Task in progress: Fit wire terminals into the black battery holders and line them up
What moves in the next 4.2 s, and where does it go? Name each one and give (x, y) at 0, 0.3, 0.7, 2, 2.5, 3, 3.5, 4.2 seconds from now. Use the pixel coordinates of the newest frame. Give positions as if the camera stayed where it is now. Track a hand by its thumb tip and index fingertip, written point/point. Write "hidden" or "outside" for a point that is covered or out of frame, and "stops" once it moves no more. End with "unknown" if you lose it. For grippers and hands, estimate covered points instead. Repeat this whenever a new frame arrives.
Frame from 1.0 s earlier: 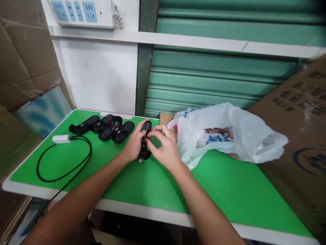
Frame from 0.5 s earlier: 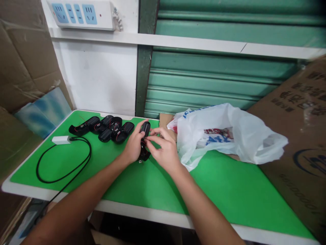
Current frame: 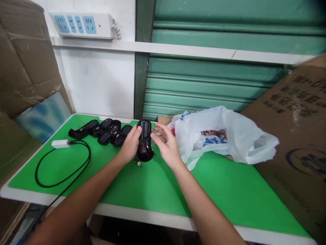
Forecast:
left hand: (143, 125)/(148, 126) (143, 128)/(148, 125) (148, 138)/(149, 124) (149, 135)/(148, 122) (148, 136)/(148, 123) (148, 137)/(149, 123) (147, 138)/(147, 124) (145, 129)/(150, 124)
right hand: (151, 134)/(152, 126) (147, 137)/(146, 132) (153, 133)/(153, 127) stops

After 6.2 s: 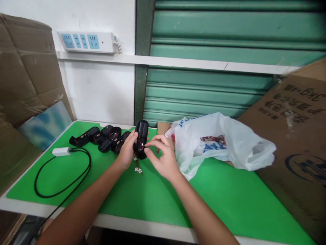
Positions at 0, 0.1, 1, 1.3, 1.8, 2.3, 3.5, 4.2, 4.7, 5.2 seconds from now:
black battery holder: (141, 140) (140, 139) (131, 135) (132, 136) (140, 138) stops
right hand: (147, 148)/(145, 147) (144, 150)/(142, 150) (153, 149)/(152, 151) (150, 155)/(149, 156) (149, 152)/(148, 150) (148, 148)/(145, 147) (177, 142)/(174, 140) (195, 140)/(189, 141) unknown

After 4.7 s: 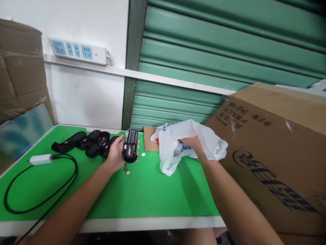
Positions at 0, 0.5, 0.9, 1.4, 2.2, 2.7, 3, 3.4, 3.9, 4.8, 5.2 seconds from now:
black battery holder: (130, 146) (129, 145) (127, 143) (130, 146) (134, 153) (135, 154) (136, 156) (134, 152) stops
red wire with metal terminals: hidden hidden (143, 156) (144, 158) (151, 144) (154, 144) (155, 144) (152, 144) (149, 146) (148, 142) (147, 143)
left hand: (125, 136)/(137, 135) (122, 136)/(134, 134) (120, 135)/(131, 131) (126, 135)/(136, 136) (133, 140)/(142, 146) (134, 141)/(143, 148) (136, 143)/(145, 150) (133, 140)/(143, 142) (134, 140)/(141, 147) (131, 141)/(143, 141) (131, 141)/(144, 142)

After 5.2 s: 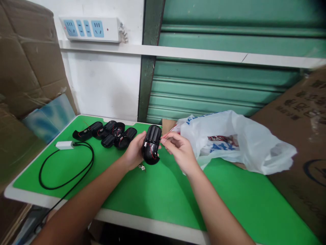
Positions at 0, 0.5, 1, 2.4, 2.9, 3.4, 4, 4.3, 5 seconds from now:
red wire with metal terminals: (165, 136) (163, 138) (161, 140) (156, 149) (155, 152) stops
left hand: (146, 132)/(161, 134) (147, 132)/(162, 135) (146, 132)/(161, 133) (149, 133)/(160, 135) (151, 133)/(161, 138) (151, 133)/(157, 135) (151, 141)/(156, 133) (152, 138)/(155, 132) (152, 146)/(156, 135)
right hand: (160, 139)/(162, 140) (158, 141)/(159, 141) (158, 141)/(158, 141) (159, 144)/(155, 143) (159, 144)/(157, 145) (158, 145)/(156, 145) (158, 146)/(156, 147) (158, 146)/(155, 147) (156, 144)/(153, 147)

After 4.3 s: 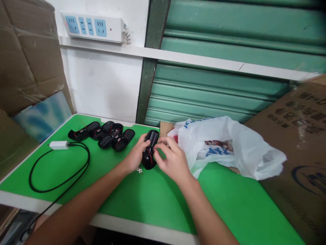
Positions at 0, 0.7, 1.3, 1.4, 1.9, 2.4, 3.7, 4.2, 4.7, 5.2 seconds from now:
black battery holder: (150, 150) (150, 147) (146, 143) (147, 144) (148, 145) stops
red wire with metal terminals: (151, 157) (152, 154) (151, 149) (152, 151) (149, 154) (152, 153) stops
left hand: (150, 141)/(153, 135) (150, 149)/(155, 138) (150, 143)/(150, 132) (150, 145)/(150, 132) (150, 146)/(151, 135) (157, 145)/(151, 132) (154, 144)/(152, 133) stops
right hand: (156, 149)/(154, 149) (155, 147)/(151, 149) (157, 146)/(151, 137) (157, 144)/(155, 133) (155, 145)/(153, 140) (157, 144)/(155, 137) (156, 143)/(155, 136) stops

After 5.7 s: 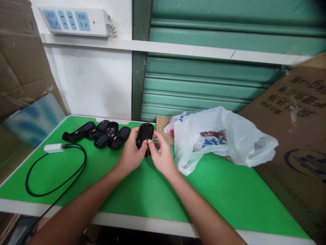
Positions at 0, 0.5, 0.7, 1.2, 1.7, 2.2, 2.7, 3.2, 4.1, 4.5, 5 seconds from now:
black battery holder: (145, 140) (146, 140) (143, 143) (142, 146) (142, 146) (141, 146) (142, 144) (148, 144) (146, 142) stops
left hand: (147, 141)/(144, 130) (143, 135)/(146, 128) (140, 127)/(149, 132) (143, 130)/(148, 137) (145, 131)/(147, 137) (141, 132)/(147, 138) (142, 129)/(147, 133) (148, 132)/(149, 129) (153, 143)/(139, 118) stops
right hand: (149, 139)/(147, 132) (149, 139)/(149, 133) (147, 140)/(149, 135) (149, 143)/(147, 143) (148, 144)/(146, 146) (147, 143)/(144, 145) (148, 142)/(145, 141) (149, 142)/(149, 136) (151, 141)/(149, 131) stops

